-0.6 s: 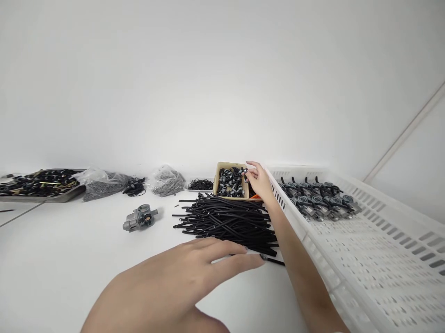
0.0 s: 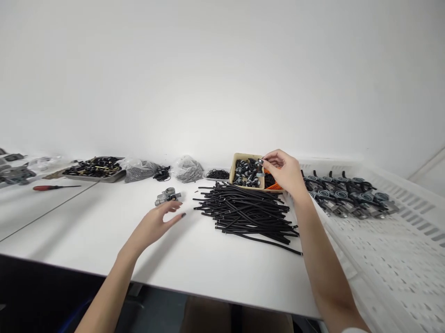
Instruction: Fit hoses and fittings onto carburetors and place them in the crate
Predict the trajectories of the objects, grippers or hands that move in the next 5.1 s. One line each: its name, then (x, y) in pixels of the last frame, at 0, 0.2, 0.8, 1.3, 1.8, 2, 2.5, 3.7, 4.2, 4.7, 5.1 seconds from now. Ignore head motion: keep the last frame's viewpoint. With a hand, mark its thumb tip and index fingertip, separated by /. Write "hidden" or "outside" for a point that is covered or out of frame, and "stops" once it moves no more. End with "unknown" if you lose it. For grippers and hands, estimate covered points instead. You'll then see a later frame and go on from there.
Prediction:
grey metal carburetor: (168, 196) (169, 199) (178, 203) (208, 238) (217, 225) (237, 200) (251, 178) (232, 185) (233, 186) stops
metal cap fitting with curved black rubber sleeve: (261, 164) (259, 165) (258, 166) (250, 172) (244, 175) (251, 167) (273, 159) (258, 162) (258, 163) (258, 161) (256, 157)
left hand: (182, 212)/(182, 205) (175, 202)/(175, 194) (182, 193)/(180, 193) (212, 236)/(204, 217) (221, 225)/(212, 211) (242, 201)/(232, 186) (256, 186)/(249, 166) (245, 188)/(240, 177) (244, 186)/(239, 177) (246, 187)/(240, 175) (244, 185)/(240, 173)
right hand: (261, 162)/(263, 161) (259, 164)/(260, 163) (258, 165)/(258, 164) (252, 171)/(251, 169) (242, 172)/(245, 171) (256, 160)/(260, 161) (274, 152)/(264, 148) (255, 164)/(243, 169) stops

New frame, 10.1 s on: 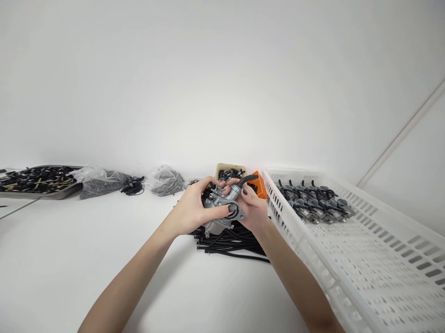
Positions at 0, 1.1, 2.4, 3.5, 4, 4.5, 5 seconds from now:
right hand: (241, 190)/(228, 187) (244, 189)/(229, 179) (237, 193)/(233, 185) (240, 191)/(230, 186) (240, 188)/(228, 188) (242, 188)/(229, 189) (238, 182)/(239, 183)

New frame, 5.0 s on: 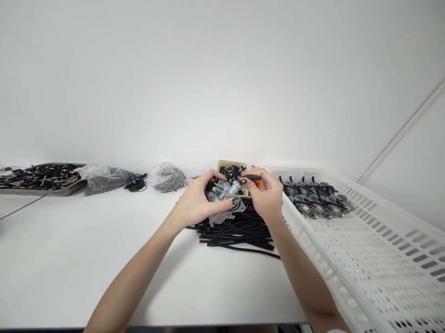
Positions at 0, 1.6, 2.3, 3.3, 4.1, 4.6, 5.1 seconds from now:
grey metal carburetor: (225, 200) (237, 206) (189, 170) (200, 173) stops
metal cap fitting with curved black rubber sleeve: (248, 178) (248, 172) (178, 148) (191, 143) (196, 143) stops
long black rubber hose: hidden hidden hidden (263, 169) (268, 178) (280, 195) (284, 203)
right hand: (239, 177)/(241, 178) (245, 182)/(231, 182) (225, 219)/(222, 220) (234, 172)/(229, 177) (226, 179)/(223, 182) (225, 184)/(222, 187) (226, 185)/(225, 188)

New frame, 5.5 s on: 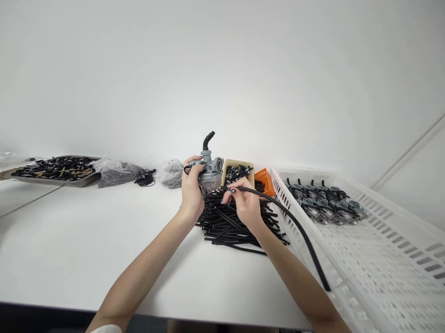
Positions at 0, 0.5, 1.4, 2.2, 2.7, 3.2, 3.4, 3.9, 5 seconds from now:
grey metal carburetor: (209, 174) (213, 178) (220, 178) (225, 184) (231, 189) (225, 181) (215, 177) stops
metal cap fitting with curved black rubber sleeve: (207, 141) (211, 143) (217, 146) (230, 148) (240, 155) (227, 148) stops
long black rubber hose: (289, 214) (285, 195) (250, 158) (219, 156) (212, 165) (221, 175) (224, 178) (223, 183) (226, 176)
left hand: (205, 165)/(202, 161) (205, 167)/(204, 163) (213, 170)/(210, 165) (208, 159)/(225, 165) (215, 162)/(229, 174) (221, 164)/(224, 167) (221, 165)/(213, 161) stops
right hand: (233, 185)/(231, 190) (233, 184)/(230, 189) (236, 179)/(249, 174) (238, 190)/(235, 157) (244, 204)/(236, 156) (240, 181)/(245, 155) (244, 172)/(241, 170) (230, 192)/(226, 191) (236, 183)/(234, 186)

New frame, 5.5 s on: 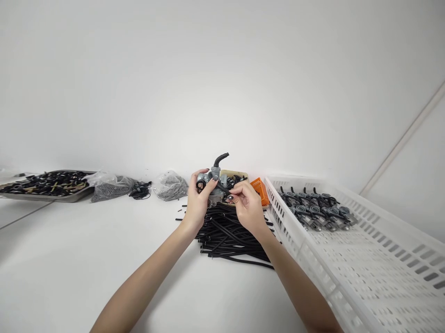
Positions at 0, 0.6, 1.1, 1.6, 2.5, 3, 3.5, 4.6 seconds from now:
grey metal carburetor: (213, 186) (214, 186) (215, 187) (219, 191) (222, 192) (228, 202) (235, 213) (214, 186)
metal cap fitting with curved black rubber sleeve: (219, 159) (220, 160) (221, 160) (224, 163) (231, 166) (239, 170) (250, 183) (215, 159)
long black rubber hose: (222, 187) (222, 188) (222, 188) (218, 194) (219, 194) (228, 206) (231, 219) (216, 192)
left hand: (217, 178)/(208, 172) (218, 179)/(208, 172) (218, 179)/(210, 173) (221, 180)/(216, 176) (225, 184)/(220, 175) (219, 177)/(231, 186) (222, 181)/(242, 194) (197, 177)/(206, 167)
right hand: (233, 193)/(230, 197) (228, 195)/(232, 199) (230, 194)/(232, 197) (221, 197)/(228, 175) (225, 196)/(231, 181) (243, 185)/(238, 176) (247, 185)/(240, 182) (213, 204)/(224, 169)

